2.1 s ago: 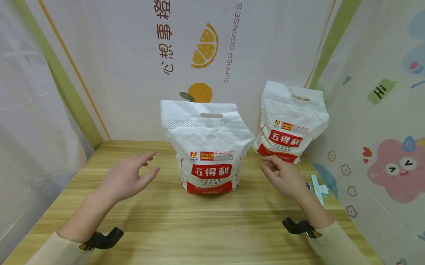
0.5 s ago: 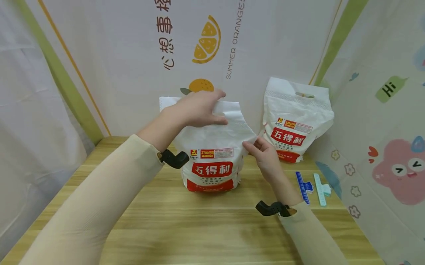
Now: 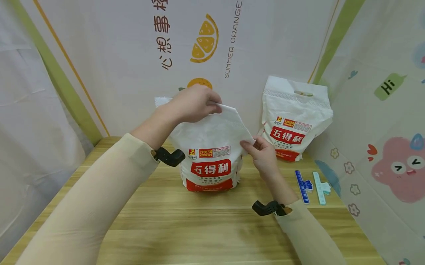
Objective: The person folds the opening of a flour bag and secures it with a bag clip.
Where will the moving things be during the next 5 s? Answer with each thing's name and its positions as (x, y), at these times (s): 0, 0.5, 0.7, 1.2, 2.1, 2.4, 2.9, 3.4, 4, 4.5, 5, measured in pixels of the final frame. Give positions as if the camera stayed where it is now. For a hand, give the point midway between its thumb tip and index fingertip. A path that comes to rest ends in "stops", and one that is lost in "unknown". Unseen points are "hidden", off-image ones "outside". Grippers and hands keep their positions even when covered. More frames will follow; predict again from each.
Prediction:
left hand: (217, 112) (221, 118) (220, 118) (216, 118) (218, 128) (222, 128) (223, 125) (221, 128) (221, 129) stops
right hand: (240, 139) (239, 141) (240, 142) (239, 143) (249, 142) (244, 144) (241, 141) (238, 144) (237, 146) (235, 143) (229, 139)

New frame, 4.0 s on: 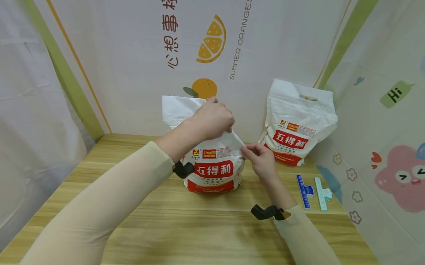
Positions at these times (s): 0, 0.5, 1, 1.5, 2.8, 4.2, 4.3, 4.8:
left hand: (225, 130) (226, 134) (226, 133) (228, 135) (222, 131) (220, 126) (221, 126) (218, 123)
right hand: (239, 148) (238, 145) (233, 140) (232, 141) (231, 139) (241, 152) stops

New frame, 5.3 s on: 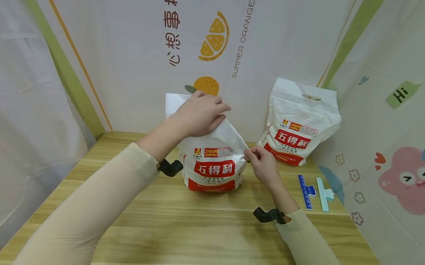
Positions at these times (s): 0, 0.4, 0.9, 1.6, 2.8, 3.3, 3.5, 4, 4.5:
dark blue bag clip: (307, 191) (307, 191) (307, 191) (307, 191) (307, 191) (307, 191) (306, 192) (301, 191) (298, 192)
left hand: (222, 115) (212, 112) (210, 107) (225, 129) (220, 127) (220, 126) (220, 126) (220, 126) (217, 120)
right hand: (243, 154) (243, 154) (243, 154) (243, 154) (259, 156) (306, 187) (311, 194) (304, 194) (299, 188)

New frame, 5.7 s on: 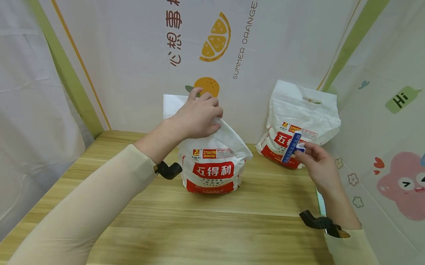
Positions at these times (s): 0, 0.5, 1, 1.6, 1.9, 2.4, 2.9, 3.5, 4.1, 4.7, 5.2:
dark blue bag clip: (292, 149) (289, 131) (276, 127) (269, 125) (272, 125) (260, 127) (240, 134) (234, 139) stops
left hand: (216, 122) (216, 122) (216, 122) (216, 123) (216, 122) (216, 123) (216, 122) (216, 119) (216, 116) (216, 113) (216, 110)
right hand: (295, 148) (291, 135) (280, 131) (275, 125) (277, 124) (265, 126) (246, 132) (238, 136) (237, 137) (240, 143) (243, 151)

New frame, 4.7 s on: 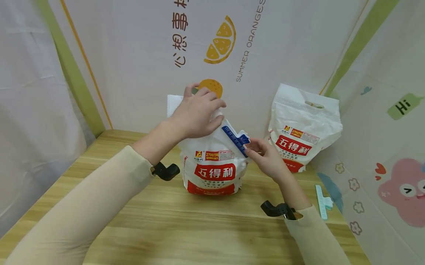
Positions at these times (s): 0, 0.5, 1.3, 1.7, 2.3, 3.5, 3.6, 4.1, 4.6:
left hand: (219, 115) (220, 111) (211, 101) (167, 101) (175, 133) (191, 153) (195, 158) (200, 161) (202, 160)
right hand: (242, 145) (245, 153) (247, 161) (248, 160) (248, 157) (236, 164) (233, 167) (228, 168) (226, 165)

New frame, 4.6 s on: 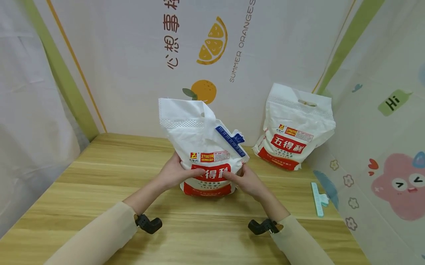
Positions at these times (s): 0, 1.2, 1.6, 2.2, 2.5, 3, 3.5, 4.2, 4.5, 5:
white flour bag with red label: (205, 151) (205, 151) (204, 150) (199, 147) (195, 145) (188, 143) (181, 139) (170, 136) (164, 134) (155, 132)
dark blue bag clip: (232, 141) (231, 139) (230, 137) (224, 134) (219, 132) (213, 129) (206, 126) (194, 122) (188, 119) (179, 118)
left hand: (197, 161) (199, 162) (199, 162) (194, 159) (190, 157) (183, 154) (176, 151) (166, 148) (161, 145) (152, 142)
right hand: (222, 165) (223, 165) (223, 161) (217, 158) (213, 157) (207, 155) (200, 151) (196, 148) (188, 148) (177, 146)

